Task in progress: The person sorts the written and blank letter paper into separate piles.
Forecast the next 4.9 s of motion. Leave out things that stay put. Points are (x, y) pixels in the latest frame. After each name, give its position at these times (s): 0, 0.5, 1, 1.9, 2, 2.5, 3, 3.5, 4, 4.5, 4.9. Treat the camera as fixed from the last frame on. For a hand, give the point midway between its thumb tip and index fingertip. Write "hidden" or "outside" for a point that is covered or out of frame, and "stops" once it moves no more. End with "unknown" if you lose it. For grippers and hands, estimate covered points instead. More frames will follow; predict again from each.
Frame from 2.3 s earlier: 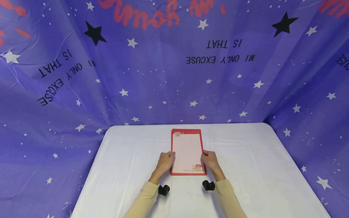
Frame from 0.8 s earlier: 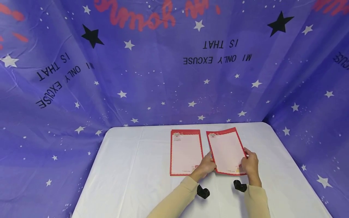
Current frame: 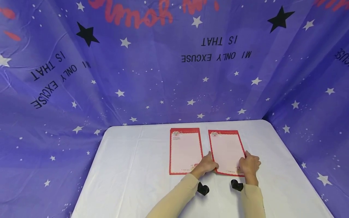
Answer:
written red-bordered letter paper: (186, 151) (186, 151) (186, 151) (184, 148) (183, 147) (155, 145) (143, 151) stops
left hand: (214, 159) (189, 146) (167, 152) (170, 149) (168, 148) (139, 147) (126, 152) (126, 156) (132, 154) (173, 156) (174, 157)
right hand: (247, 156) (215, 146) (202, 153) (199, 149) (198, 148) (173, 147) (157, 153) (158, 156) (166, 154) (203, 153) (203, 153)

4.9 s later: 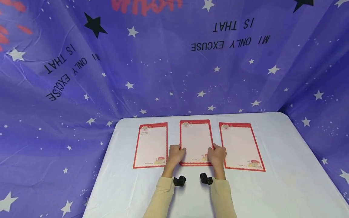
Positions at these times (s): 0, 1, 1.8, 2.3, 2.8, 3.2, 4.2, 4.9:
blank red-bordered letter paper: (196, 142) (229, 133) (240, 145) (240, 146) (240, 146) (240, 146) (240, 146) hidden
blank red-bordered letter paper: hidden (196, 142) (196, 142) (196, 142) (196, 142) (196, 142) (200, 138) (245, 145)
left hand: (184, 150) (211, 143) (226, 156) (220, 154) (182, 143) (179, 145) (186, 140) (226, 151)
right hand: (214, 146) (251, 140) (263, 153) (261, 149) (220, 144) (215, 145) (219, 142) (268, 151)

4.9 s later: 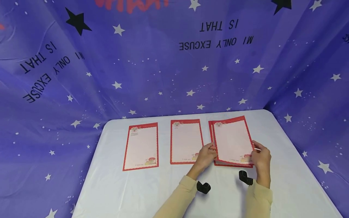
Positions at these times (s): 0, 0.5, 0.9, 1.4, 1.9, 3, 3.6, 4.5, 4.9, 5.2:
written red-bordered letter paper: (187, 141) (187, 141) (187, 141) (187, 141) (187, 141) (186, 139) (171, 133) (140, 146) stops
left hand: (215, 148) (217, 153) (218, 156) (204, 143) (174, 140) (172, 140) (155, 137) (123, 150) (125, 152) (126, 152)
right hand: (255, 147) (251, 151) (250, 152) (239, 143) (204, 143) (202, 141) (188, 136) (156, 147) (156, 149) (159, 147)

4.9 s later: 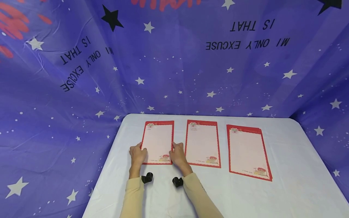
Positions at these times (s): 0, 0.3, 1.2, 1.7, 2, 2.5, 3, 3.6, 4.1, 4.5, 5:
written red-bordered letter paper: (202, 143) (202, 143) (202, 143) (203, 143) (203, 142) (204, 142) (204, 140) (188, 131) (180, 129) (155, 136) (152, 142)
left hand: (142, 146) (143, 146) (185, 143) (187, 145) (189, 145) (189, 144) (189, 141) (172, 136) (163, 135) (137, 141) (135, 148)
right hand: (172, 147) (175, 146) (220, 148) (220, 147) (220, 147) (220, 146) (220, 142) (206, 138) (199, 133) (172, 139) (168, 145)

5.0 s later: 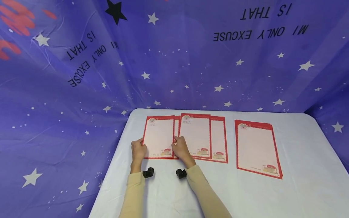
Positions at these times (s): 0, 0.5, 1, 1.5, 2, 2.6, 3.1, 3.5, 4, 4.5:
written red-bordered letter paper: (195, 136) (195, 136) (197, 136) (199, 135) (185, 130) (159, 137) stops
left hand: (142, 143) (168, 134) (181, 135) (185, 134) (169, 131) (143, 139) (144, 142) (152, 137) (190, 139) (194, 144)
right hand: (174, 141) (206, 134) (215, 138) (215, 136) (202, 131) (175, 137) (175, 139) (201, 135) (228, 142) (227, 143)

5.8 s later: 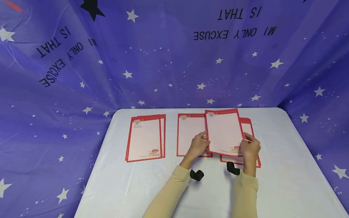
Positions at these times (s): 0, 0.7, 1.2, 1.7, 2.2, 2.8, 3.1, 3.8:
blank red-bordered letter paper: (224, 133) (238, 140) (238, 141) (238, 141) (238, 141) (238, 141) (238, 141) hidden
blank red-bordered letter paper: (193, 134) (193, 134) (193, 134) (193, 134) (192, 135) (192, 134) (204, 132) (240, 139)
left hand: (209, 137) (225, 149) (211, 144) (180, 136) (176, 137) (179, 136) (189, 134) (223, 147)
right hand: (246, 137) (259, 147) (245, 137) (212, 136) (210, 137) (209, 135) (223, 134) (260, 142)

